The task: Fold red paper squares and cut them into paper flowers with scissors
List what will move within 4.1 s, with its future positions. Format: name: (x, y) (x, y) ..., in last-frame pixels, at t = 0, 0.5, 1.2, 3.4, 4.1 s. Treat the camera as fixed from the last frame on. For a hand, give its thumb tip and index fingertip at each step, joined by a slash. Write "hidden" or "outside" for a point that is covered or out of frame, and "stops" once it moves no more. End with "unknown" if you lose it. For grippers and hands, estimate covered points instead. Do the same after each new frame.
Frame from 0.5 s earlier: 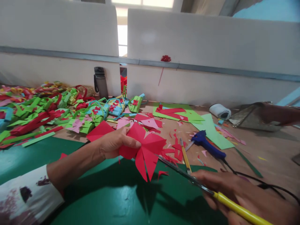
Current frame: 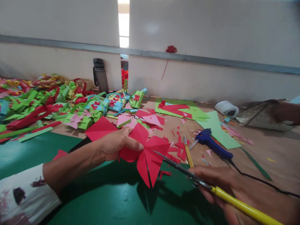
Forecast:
left hand: (145, 150)/(144, 140) (144, 150)/(142, 139) (145, 150)/(139, 135) stops

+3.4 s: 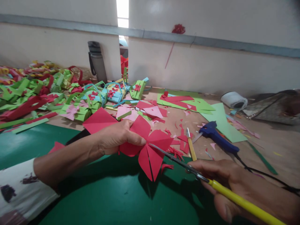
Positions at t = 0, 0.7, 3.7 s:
right hand: (199, 212)/(190, 192) (212, 206)/(184, 177) (214, 206)/(190, 186)

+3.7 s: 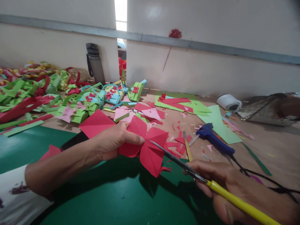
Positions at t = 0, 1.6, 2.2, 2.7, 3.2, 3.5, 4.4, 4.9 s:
red paper flower cutout: (145, 142) (145, 141) (145, 140) (150, 148) (156, 168) (158, 172) (151, 163) (153, 156)
scissors with yellow and red handles: (206, 182) (203, 178) (212, 169) (221, 160) (206, 167) (207, 170) (203, 165) (198, 161)
left hand: (146, 140)/(137, 127) (148, 139)/(138, 125) (148, 139)/(139, 126) (156, 147)/(152, 138) (164, 171)/(159, 146) (164, 174)/(163, 158) (157, 163)/(156, 147) (157, 154)/(156, 148)
right hand: (211, 209)/(187, 189) (207, 197)/(195, 192) unknown

